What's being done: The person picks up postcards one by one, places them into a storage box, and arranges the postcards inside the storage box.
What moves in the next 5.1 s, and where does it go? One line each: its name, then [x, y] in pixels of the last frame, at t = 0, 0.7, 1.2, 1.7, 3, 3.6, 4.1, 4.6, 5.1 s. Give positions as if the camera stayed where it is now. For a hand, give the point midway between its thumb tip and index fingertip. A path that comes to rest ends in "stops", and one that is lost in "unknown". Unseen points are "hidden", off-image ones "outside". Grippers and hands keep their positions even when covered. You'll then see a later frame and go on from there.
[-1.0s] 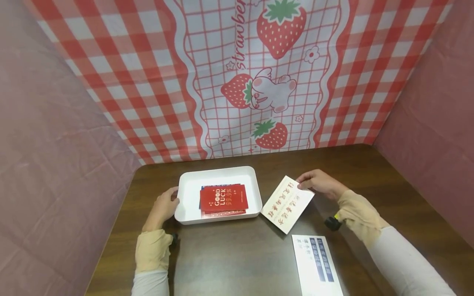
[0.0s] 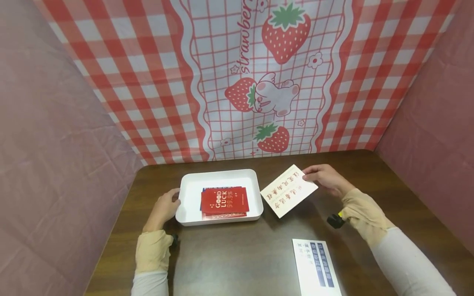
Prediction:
cream postcard with red calligraphy: [289, 191] [277, 183] [272, 181] [266, 181] [243, 190] [233, 194] [225, 196] [215, 197] [215, 197]
right hand: [304, 177] [296, 174] [293, 174] [287, 175] [262, 182] [251, 184] [249, 192] [253, 192] [263, 192]

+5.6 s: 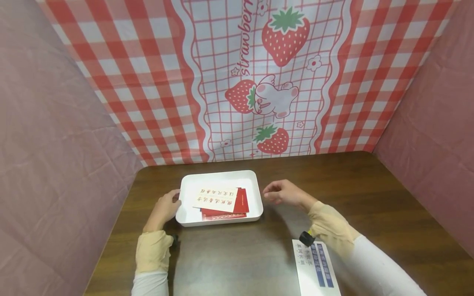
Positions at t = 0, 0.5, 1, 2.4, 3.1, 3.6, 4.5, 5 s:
right hand: [269, 194] [274, 199] [279, 203] [294, 223] [295, 234] [294, 245] [294, 252] [301, 254]

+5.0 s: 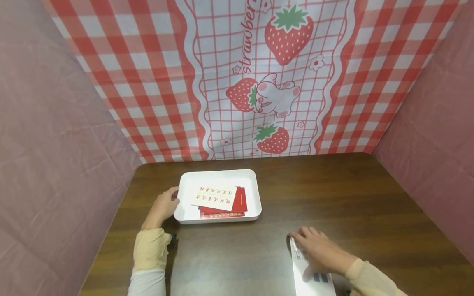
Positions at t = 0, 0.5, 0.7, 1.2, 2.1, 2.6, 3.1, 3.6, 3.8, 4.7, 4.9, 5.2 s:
white postcard with blue stripes: [313, 269] [310, 261] [310, 261] [311, 260] [306, 250] [305, 247] [305, 247] [304, 244] stops
right hand: [299, 255] [298, 245] [303, 252] [302, 241] [305, 237] [305, 231] [298, 236] [305, 240] [306, 240] [310, 237] stops

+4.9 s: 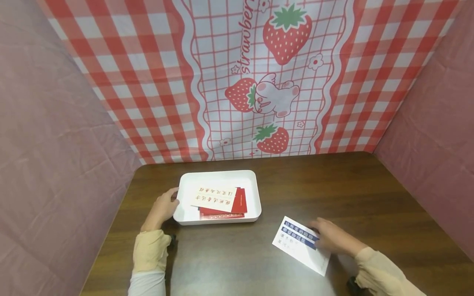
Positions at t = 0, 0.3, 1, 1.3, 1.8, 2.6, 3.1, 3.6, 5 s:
white postcard with blue stripes: [303, 245] [302, 243] [304, 234] [303, 231] [303, 226] [303, 215] [298, 199] [289, 189] [268, 177]
right hand: [313, 237] [313, 236] [319, 222] [319, 219] [321, 213] [321, 200] [317, 186] [309, 174] [287, 164]

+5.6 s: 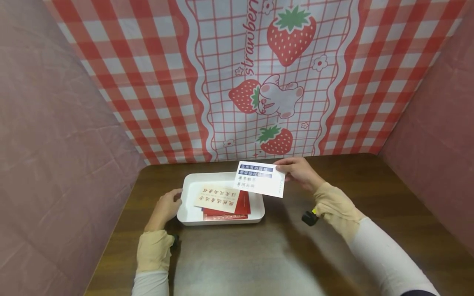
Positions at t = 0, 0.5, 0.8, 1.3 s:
white postcard with blue stripes: [259, 178] [250, 180] [244, 183] hidden
right hand: [279, 165] [271, 167] [264, 171] unknown

